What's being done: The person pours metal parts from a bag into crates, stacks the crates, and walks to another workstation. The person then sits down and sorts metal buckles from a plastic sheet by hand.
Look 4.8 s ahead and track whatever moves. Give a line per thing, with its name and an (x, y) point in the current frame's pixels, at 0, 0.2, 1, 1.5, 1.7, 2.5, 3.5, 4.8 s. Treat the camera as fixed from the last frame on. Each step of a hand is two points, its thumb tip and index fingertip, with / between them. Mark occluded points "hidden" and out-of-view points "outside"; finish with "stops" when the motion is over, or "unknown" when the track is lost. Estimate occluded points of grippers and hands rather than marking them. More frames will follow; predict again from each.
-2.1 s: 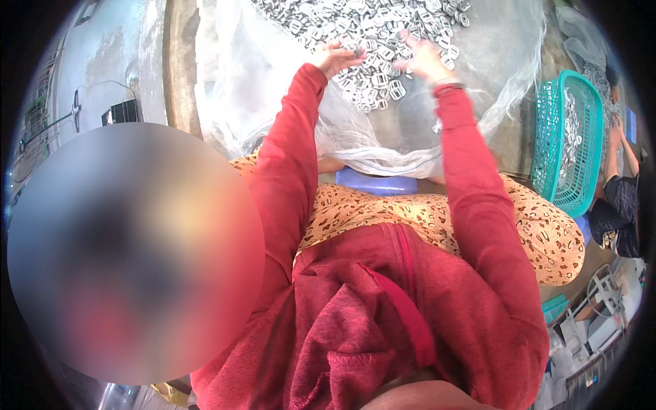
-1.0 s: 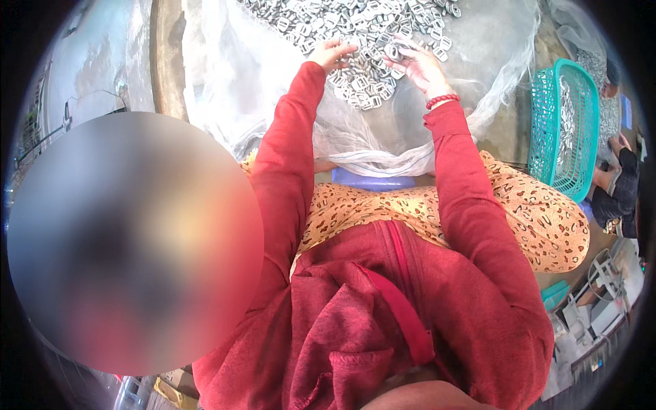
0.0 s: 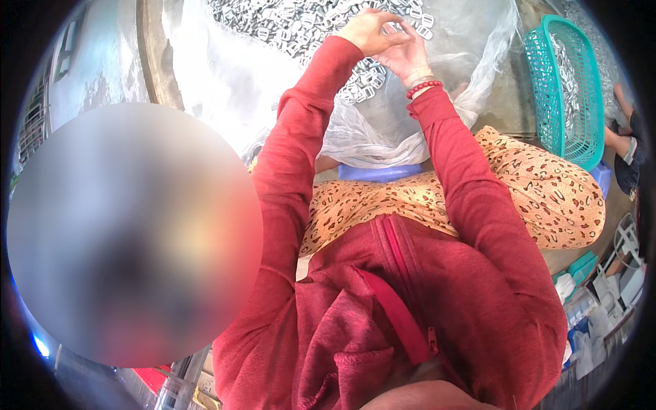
handful of silver metal buckles: (393, 39) (416, 33) hidden hidden hidden hidden hidden hidden
left hand: (386, 29)/(382, 10) (369, 37)/(361, 26) (316, 43)/(329, 40) (311, 53)/(306, 49) (328, 67)/(312, 58) (334, 52)/(324, 46) (328, 61)/(318, 60) (306, 42)/(303, 40)
right hand: (391, 27)/(378, 22) (415, 19)/(402, 16) (360, 72)/(347, 46) (372, 34)/(366, 26) (375, 46)/(373, 33) (379, 32)/(372, 33) (398, 27)/(384, 29) (360, 60)/(354, 34)

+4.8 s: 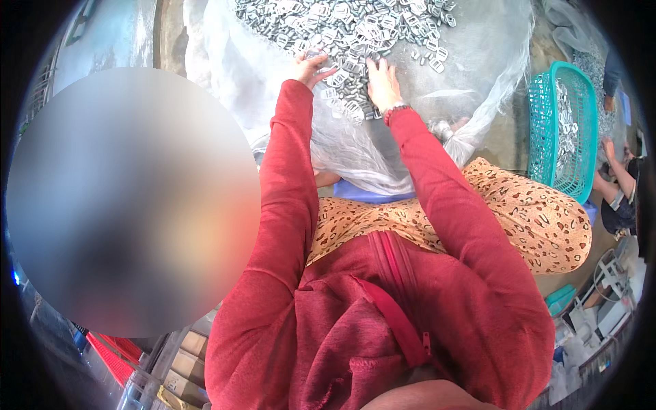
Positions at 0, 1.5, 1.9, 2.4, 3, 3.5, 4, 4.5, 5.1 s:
handful of silver metal buckles: hidden hidden hidden (386, 59) (417, 77) (399, 79) (405, 66) (396, 80) (403, 75)
left hand: (324, 56)/(321, 53) (337, 60)/(335, 57) (306, 89)/(312, 92) (325, 73)/(327, 63) (346, 104)/(329, 84) (348, 68)/(348, 58) (366, 58)/(356, 48) (336, 86)/(332, 79) (349, 66)/(333, 63)
right hand: (370, 84)/(370, 57) (566, 97)/(561, 87) (372, 100)/(374, 76) (390, 57)/(384, 50) (410, 62)/(398, 35) (397, 65)/(382, 59) (414, 50)/(400, 48) (389, 64)/(388, 62) (395, 61)/(390, 53)

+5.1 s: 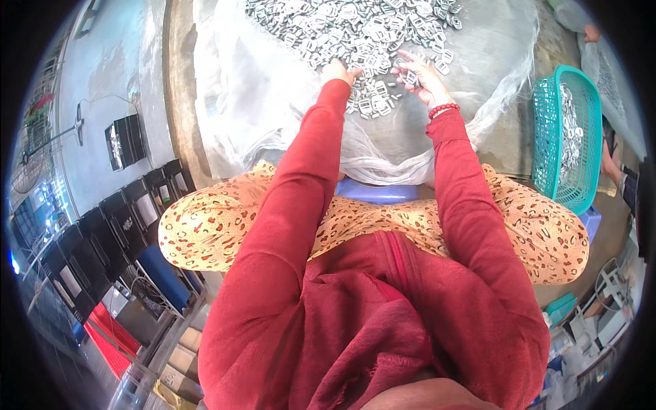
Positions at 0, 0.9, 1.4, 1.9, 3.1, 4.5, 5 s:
handful of silver metal buckles: (410, 78) (607, 163) hidden hidden hidden hidden hidden
handful of silver metal buckles: hidden hidden hidden hidden hidden (414, 69) (390, 81)
left hand: (356, 67)/(341, 63) (364, 120)/(356, 87) (336, 73)/(339, 60) (344, 78)/(338, 67) (352, 63)/(355, 54) (342, 57)/(342, 54) (373, 68)/(362, 61)
right hand: (402, 64)/(398, 56) (605, 177)/(606, 143) (363, 69)/(377, 34) (384, 58)/(381, 46) (530, 66)/(518, 50) (421, 60)/(408, 61) (387, 83)/(398, 78)

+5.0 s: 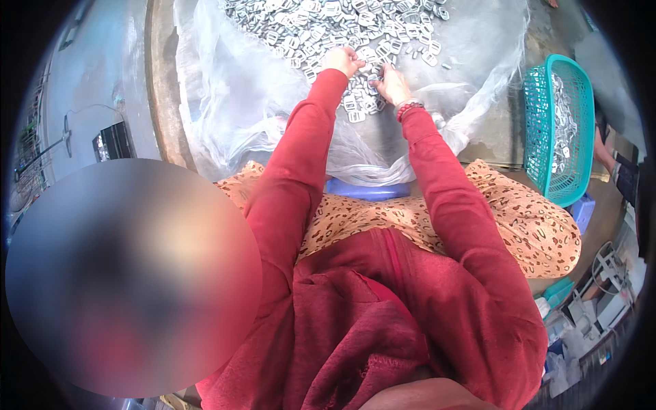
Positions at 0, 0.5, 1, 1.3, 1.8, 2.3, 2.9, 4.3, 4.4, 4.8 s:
handful of silver metal buckles: (378, 76) (392, 66) (490, 55) hidden hidden hidden hidden hidden hidden hidden
handful of silver metal buckles: hidden hidden hidden hidden hidden (394, 62) (405, 69) (406, 83) (408, 82) (380, 93)
left hand: (360, 64)/(349, 57) (372, 35)/(381, 29) (380, 50)/(379, 37) (370, 78)/(374, 58) (337, 52)/(336, 49) (342, 59)/(345, 59) (351, 53)/(353, 60) (356, 101)/(349, 86) (355, 95)/(347, 83) (363, 112)/(367, 98)
right hand: (375, 78)/(386, 73) (397, 62)/(384, 52) (510, 57)/(502, 41) (573, 131)/(567, 108) (374, 77)/(370, 62) (397, 54)/(390, 51) (412, 61)/(406, 62) (404, 75)/(393, 64) (399, 78)/(389, 69) (380, 98)/(383, 91)

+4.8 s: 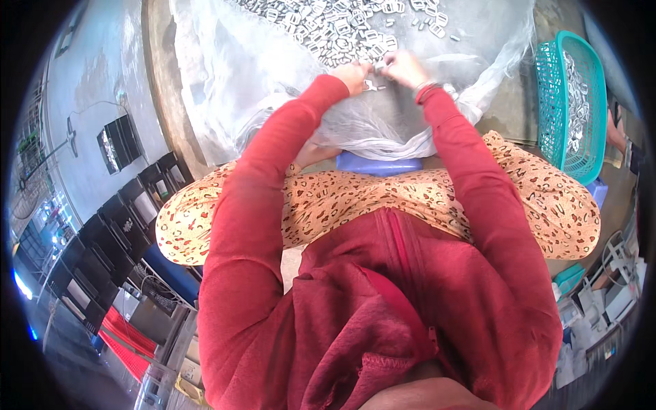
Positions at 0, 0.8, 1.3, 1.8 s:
handful of silver metal buckles: (383, 66) (402, 48) (615, 123) hidden
left hand: (366, 86)/(370, 72) (404, 4)/(414, 21) (375, 48)/(374, 37) (371, 33)/(369, 30)
right hand: (383, 71)/(386, 64) (417, 21)/(388, 25) (625, 129)/(624, 117) (441, 24)/(441, 14)

